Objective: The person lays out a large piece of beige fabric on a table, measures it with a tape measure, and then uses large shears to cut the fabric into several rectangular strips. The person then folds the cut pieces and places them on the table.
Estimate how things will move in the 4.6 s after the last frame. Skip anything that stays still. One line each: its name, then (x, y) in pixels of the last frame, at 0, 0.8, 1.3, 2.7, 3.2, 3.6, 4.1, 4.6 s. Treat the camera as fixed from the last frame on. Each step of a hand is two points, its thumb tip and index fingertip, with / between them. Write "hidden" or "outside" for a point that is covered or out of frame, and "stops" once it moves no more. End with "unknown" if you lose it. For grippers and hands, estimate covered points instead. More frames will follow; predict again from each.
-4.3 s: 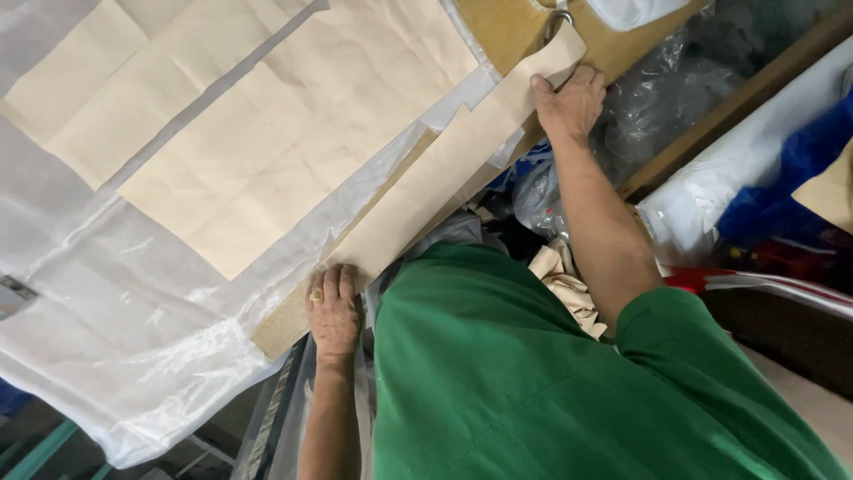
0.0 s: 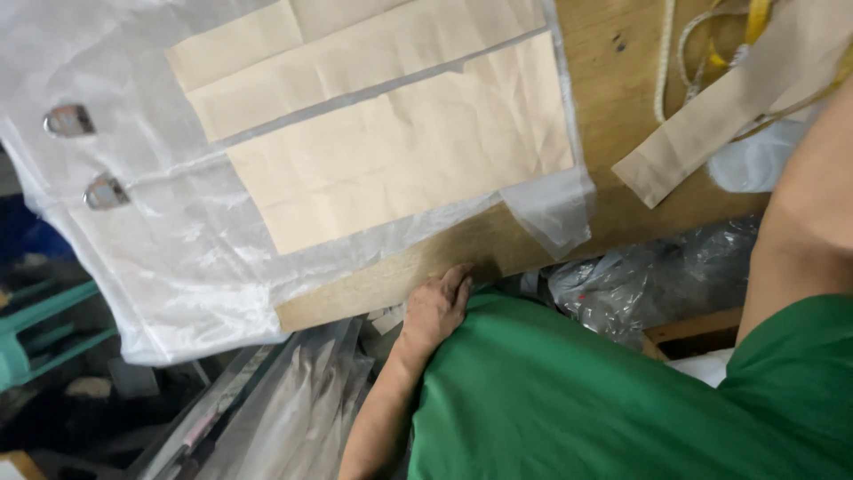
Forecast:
large black-handled shears: hidden (357, 293) (309, 350) (302, 333) (303, 330) (298, 317) (288, 308) (282, 291)
left hand: (467, 280)/(469, 269) (365, 348)/(376, 335) (326, 394)/(318, 390) (314, 380)/(324, 366) (315, 378)/(326, 371) (308, 365)/(323, 350) (299, 351)/(312, 342) (293, 337)/(303, 327)

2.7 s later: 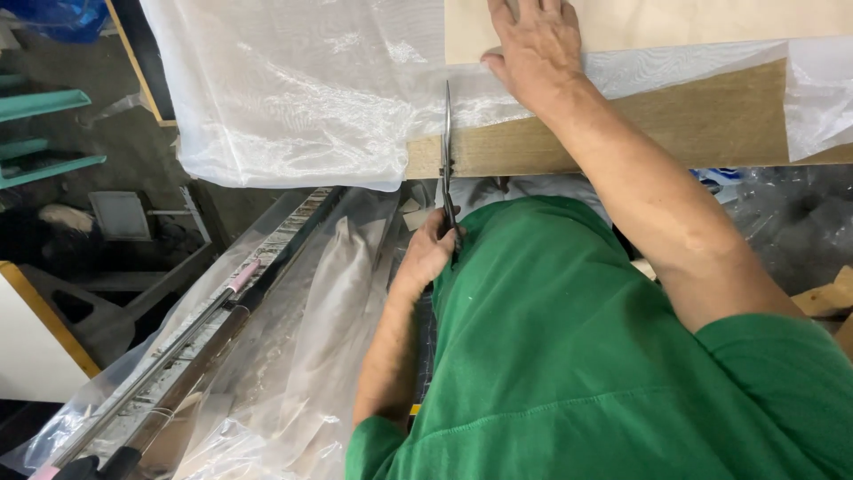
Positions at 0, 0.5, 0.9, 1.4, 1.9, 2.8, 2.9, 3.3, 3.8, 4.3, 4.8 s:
large black-handled shears: (446, 171) (448, 167) (450, 147) (448, 128) (449, 100) (445, 34) (445, 21) outside (441, 0) outside outside
left hand: (458, 231)/(460, 219) (455, 229)/(467, 225) (456, 210)/(469, 198) (454, 189)/(468, 181) (452, 167)/(466, 158) (457, 106)/(467, 103) (457, 97)/(467, 96) (460, 74)/(466, 74) (452, 63)/(458, 61) (410, 58)/(415, 58) outside

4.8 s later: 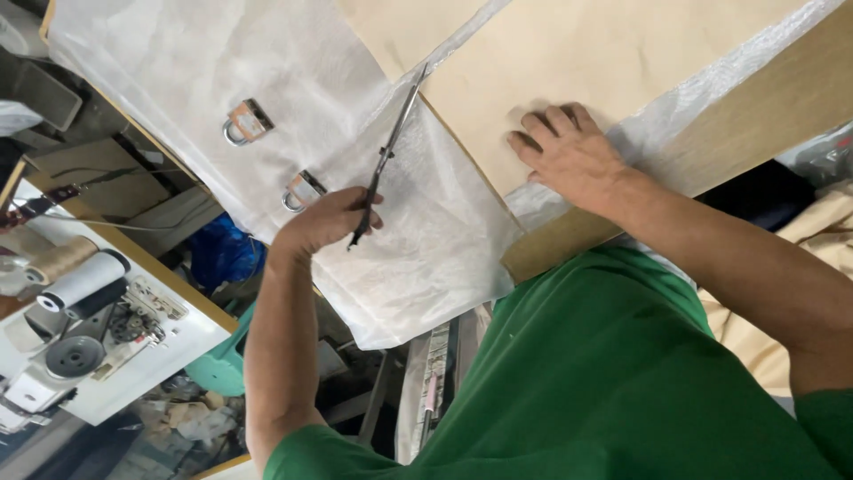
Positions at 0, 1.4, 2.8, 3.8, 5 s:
large black-handled shears: (385, 153) (408, 83) outside outside outside
left hand: (380, 218)/(383, 204) (374, 143)/(384, 134) (481, 57)/(480, 54) outside outside
right hand: (528, 176)/(510, 134) (542, 158)/(519, 129) (542, 164)/(521, 132) (528, 176)/(513, 139) (528, 171)/(517, 139)

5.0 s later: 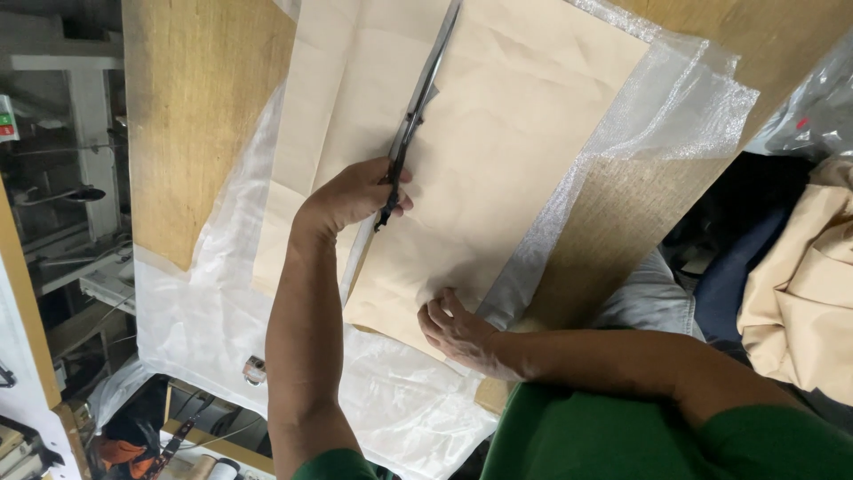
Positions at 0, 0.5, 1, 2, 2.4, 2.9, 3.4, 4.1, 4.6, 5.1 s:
large black-handled shears: (412, 120) (425, 90) (429, 73) (377, 373) (408, 412) (421, 400) (425, 405) (436, 388) (444, 378) (452, 369)
left hand: (404, 194)/(412, 182) (414, 165)/(423, 155) (424, 145)/(431, 135) (390, 425)/(393, 405) (396, 464)/(391, 462) (410, 448)/(403, 444) (411, 452)/(419, 447) (429, 444)/(431, 419) (435, 435)/(440, 413) (444, 428)/(449, 403)
right hand: (450, 342)/(430, 322) (445, 340)/(428, 319) (447, 343)/(431, 319) (451, 334)/(425, 323) (468, 320)/(423, 316) (463, 320)/(424, 316) (496, 345)/(474, 336) (504, 354)/(494, 344) (507, 358)/(496, 345) (512, 355)/(495, 340)

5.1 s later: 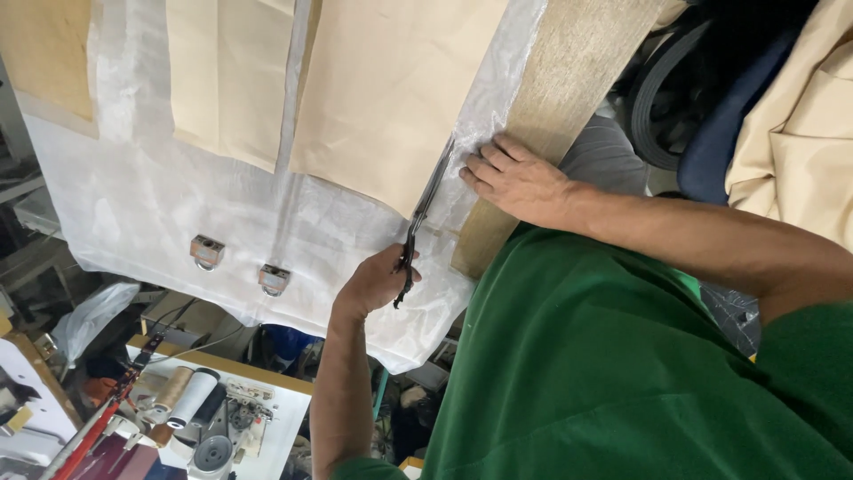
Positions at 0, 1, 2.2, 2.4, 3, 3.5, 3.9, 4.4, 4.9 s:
large black-handled shears: (418, 217) (441, 170) (480, 90) (490, 66) (507, 30) outside outside outside outside
left hand: (412, 277)/(418, 258) (437, 236)/(441, 220) (476, 154)/(477, 150) (488, 138)/(487, 134) (498, 97)/(503, 102) (521, 53)/(524, 64) (526, 33)/(531, 41) (544, 25)/(537, 24) outside
right hand: (484, 187)/(464, 171) (487, 182)/(472, 167) (495, 181)/(485, 168) (532, 116)/(527, 101) outside outside outside outside outside

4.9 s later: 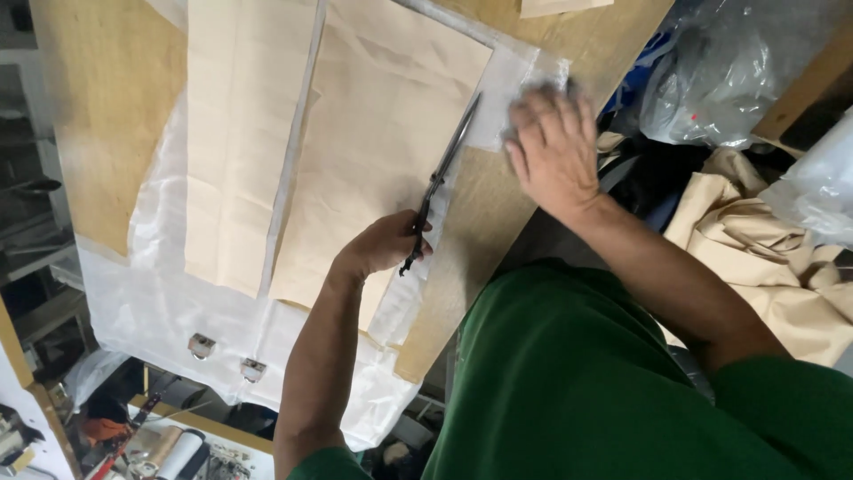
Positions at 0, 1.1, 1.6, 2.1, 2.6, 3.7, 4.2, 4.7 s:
large black-handled shears: (437, 180) (462, 139) (500, 161) (564, 112) (563, 81) (516, 55) (473, 39) (441, 31)
sheer white fabric scrap: (517, 96) (517, 96) (541, 116) (490, 164) stops
left hand: (424, 246)/(432, 233) (463, 214)/(459, 205) (530, 229)/(548, 229) (621, 157)/(625, 137) (632, 116)/(632, 102) (578, 78)/(586, 63) (541, 64)/(550, 48) (502, 51)/(514, 38)
right hand: (504, 144)/(510, 106) (519, 122)/(521, 87) (567, 111)/(579, 82) (497, 20)/(505, 16) (486, 51)/(491, 63) (479, 28)/(498, 14) (479, 19)/(492, 9) (475, 20)/(492, 15)

